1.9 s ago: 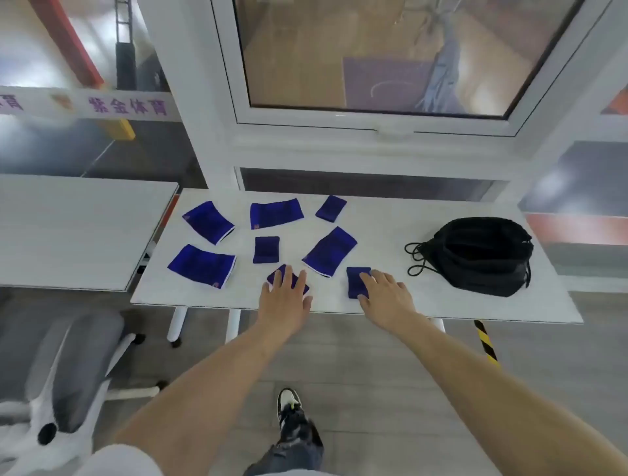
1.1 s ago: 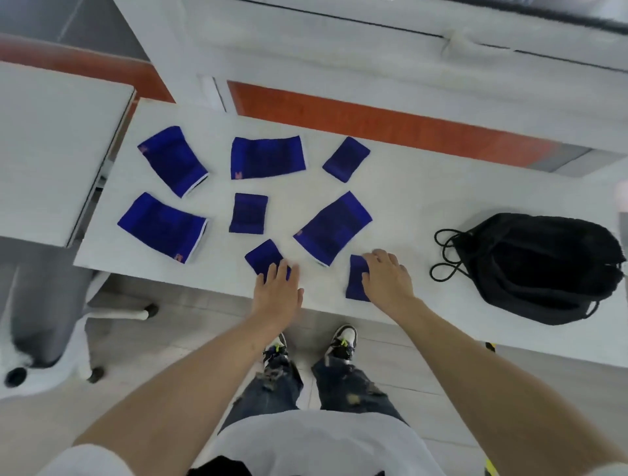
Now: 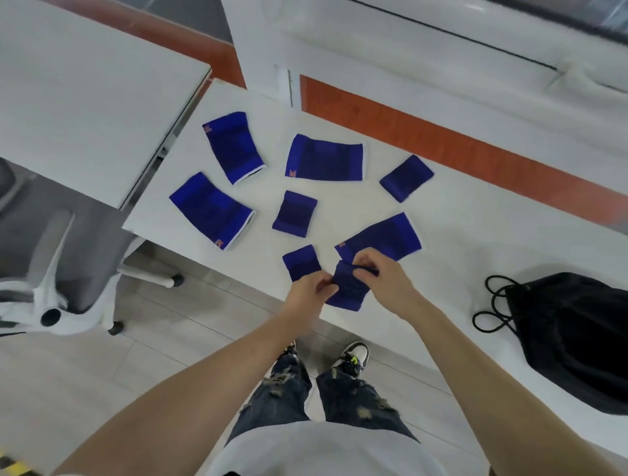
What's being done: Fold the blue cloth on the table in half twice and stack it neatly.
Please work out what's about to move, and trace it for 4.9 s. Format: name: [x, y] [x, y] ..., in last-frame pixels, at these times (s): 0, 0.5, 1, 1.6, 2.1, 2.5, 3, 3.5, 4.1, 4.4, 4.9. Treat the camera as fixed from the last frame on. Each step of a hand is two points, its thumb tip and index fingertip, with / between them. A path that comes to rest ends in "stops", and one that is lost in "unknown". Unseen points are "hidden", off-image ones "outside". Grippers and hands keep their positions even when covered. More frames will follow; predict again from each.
small blue cloth band: [349, 286] [310, 282] [303, 275] [305, 275] [303, 268] [302, 264] [300, 274] stops
small blue cloth band: [303, 264] [303, 264] [304, 272] [305, 273] [305, 268] [304, 268] stops
left hand: [334, 285]/[334, 284] [295, 285]/[299, 283] [288, 283]/[290, 276] [292, 281]/[289, 275] [292, 271]/[294, 272] [287, 279]/[291, 266] [287, 279]/[285, 270] [283, 283]/[284, 270] [284, 300]/[296, 274] [284, 302]/[297, 275] [288, 307]/[297, 275]
right hand: [357, 270]/[355, 267] [321, 263]/[319, 253] [320, 263]/[316, 252] [321, 270]/[318, 261] [316, 266]/[315, 254] [318, 273]/[313, 262] [313, 272]/[314, 274] [312, 271]/[321, 264] [316, 278]/[318, 261] stops

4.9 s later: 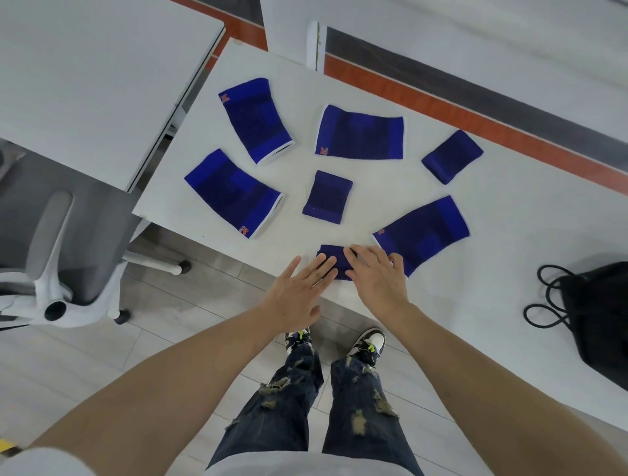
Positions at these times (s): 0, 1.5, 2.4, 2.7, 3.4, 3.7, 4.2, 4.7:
small blue cloth band: [452, 156] [452, 156] [413, 181] [420, 164] [362, 196] [354, 198] [352, 199] [357, 199]
small blue cloth band: [328, 196] [328, 196] [352, 203] [360, 201] [348, 191] [348, 201] [349, 205] [355, 204]
left hand: [323, 302]/[332, 266] [344, 200]/[332, 180] [353, 190]/[345, 173] [370, 174]/[363, 160] [337, 193]/[334, 193] [332, 197]/[327, 198] [331, 197]/[327, 192] [347, 183]/[347, 182]
right hand: [352, 269]/[353, 251] [421, 182]/[424, 168] [419, 176]/[436, 158] [421, 161]/[429, 148] [379, 177]/[385, 165] [369, 180]/[373, 169] [364, 187]/[371, 177] [368, 187]/[376, 175]

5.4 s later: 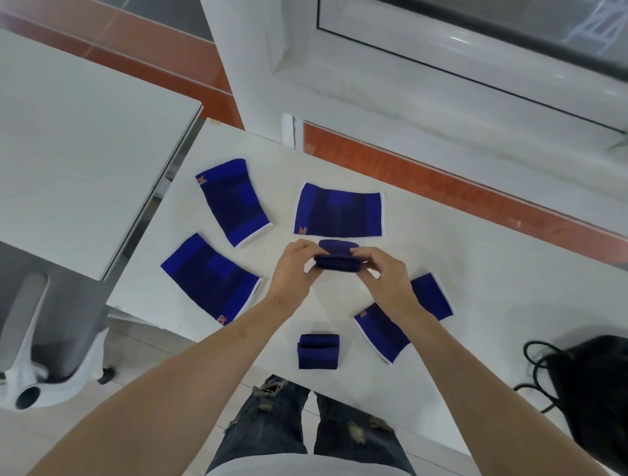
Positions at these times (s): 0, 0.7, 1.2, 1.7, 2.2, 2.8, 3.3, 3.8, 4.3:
small blue cloth band: [338, 257] [333, 276] [333, 275] stops
small blue cloth band: [338, 261] [333, 278] [333, 277] [336, 275] stops
left hand: [322, 267]/[326, 255] [320, 281]/[317, 268] [322, 276]/[314, 267] [300, 297]/[326, 276] [302, 298]/[327, 275] [303, 294]/[331, 274] [311, 304]/[332, 277] [326, 301]/[339, 273] [331, 303]/[343, 280]
right hand: [357, 270]/[352, 257] [344, 274]/[350, 273] [346, 270]/[349, 264] [347, 271]/[351, 257] [348, 282]/[346, 260] [347, 281]/[347, 260] [347, 281]/[345, 258] [387, 295]/[379, 282] [405, 303]/[401, 302]

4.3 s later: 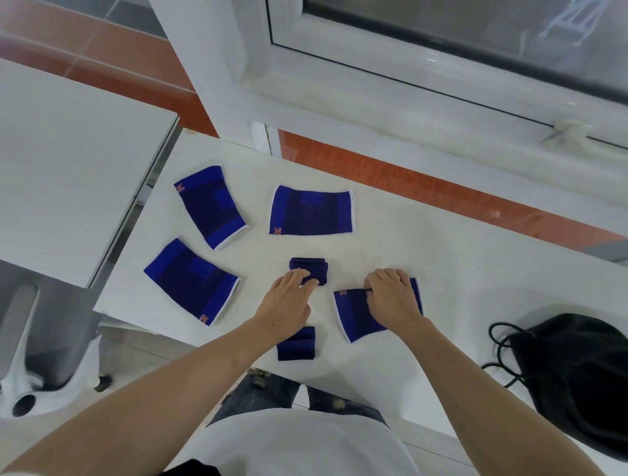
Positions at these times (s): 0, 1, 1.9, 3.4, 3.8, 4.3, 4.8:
large blue cloth sleeve: [375, 309] [422, 281] [406, 267] [381, 266] [379, 268] [379, 267] [387, 275]
large blue cloth sleeve: [311, 211] [360, 240] [384, 245] [383, 265] [381, 267] [381, 266] [389, 274]
left hand: [304, 297]/[315, 275] [343, 262]/[351, 251] [407, 263]/[416, 262] [365, 277]/[362, 243] [356, 281]/[356, 243] [364, 261]/[360, 249] [374, 258]/[370, 250]
right hand: [374, 294]/[370, 293] [443, 267]/[441, 263] [423, 278]/[412, 262] [396, 266]/[403, 233] [387, 270]/[397, 238] [386, 269]/[398, 239] [395, 274]/[403, 246]

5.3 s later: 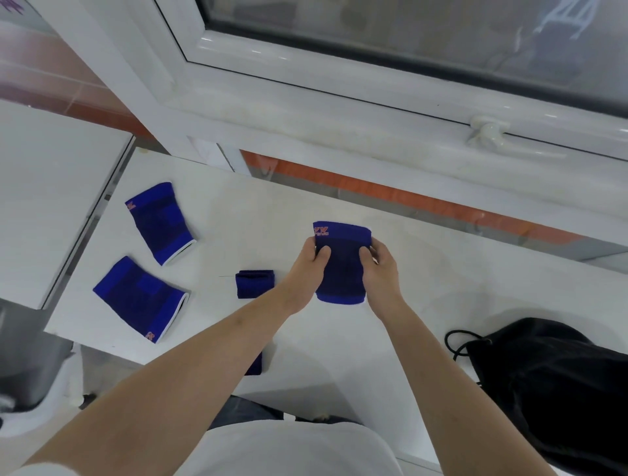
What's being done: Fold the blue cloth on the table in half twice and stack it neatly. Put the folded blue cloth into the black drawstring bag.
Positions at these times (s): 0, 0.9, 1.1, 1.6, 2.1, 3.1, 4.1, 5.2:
large blue cloth sleeve: [342, 263] [340, 292] [340, 290] [342, 285] [344, 287] [330, 287] [321, 287] [321, 287]
large blue cloth sleeve: [342, 263] [340, 304] [340, 297] [342, 287] [344, 287] [330, 287] [321, 287] [321, 287]
large blue cloth sleeve: [140, 298] [140, 298] [140, 298] [140, 298] [140, 298] [140, 298] [121, 300] [95, 286]
left hand: [325, 249]/[331, 246] [314, 309]/[317, 307] [315, 296]/[315, 292] [315, 294]/[322, 276] [335, 295]/[331, 265] [279, 295]/[283, 268] [116, 308]/[126, 287] [109, 308]/[126, 275]
right hand: [365, 250]/[360, 237] [358, 313]/[357, 306] [360, 297]/[362, 293] [359, 281]/[367, 292] [354, 293]/[356, 271] [324, 285]/[324, 274] [154, 267]/[155, 249] [166, 221]/[172, 212]

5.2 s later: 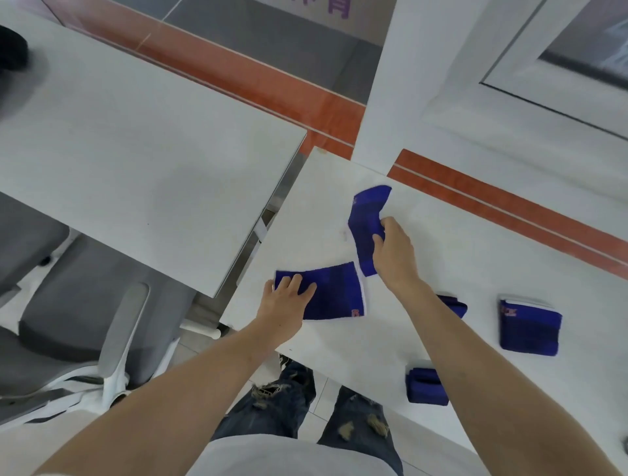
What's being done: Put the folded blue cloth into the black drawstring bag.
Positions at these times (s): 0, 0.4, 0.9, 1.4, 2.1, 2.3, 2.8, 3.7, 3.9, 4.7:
large blue cloth sleeve: [367, 228] [380, 273] [363, 279] [336, 291] [327, 286] [325, 284] [323, 287] [326, 287] [326, 289] [349, 263]
large blue cloth sleeve: [324, 292] [330, 290] [322, 275] [322, 275] [324, 283] [321, 282] [317, 287] [328, 288] [330, 290] [362, 269]
left hand: [294, 310]/[310, 278] [314, 312]/[316, 284] [355, 268]/[366, 264] [321, 284]/[336, 262] [306, 296]/[310, 261] [304, 297]/[307, 260] [302, 304]/[298, 262] [315, 284]/[312, 275] [317, 284]/[314, 278] [333, 250]/[336, 251]
right hand: [378, 233]/[380, 224] [394, 271]/[395, 261] [363, 291]/[358, 275] [360, 287]/[354, 277] [350, 295]/[348, 265] [350, 294]/[346, 264] [348, 296]/[343, 265] [341, 296]/[346, 267] [348, 295]/[346, 266] [376, 260]/[377, 248]

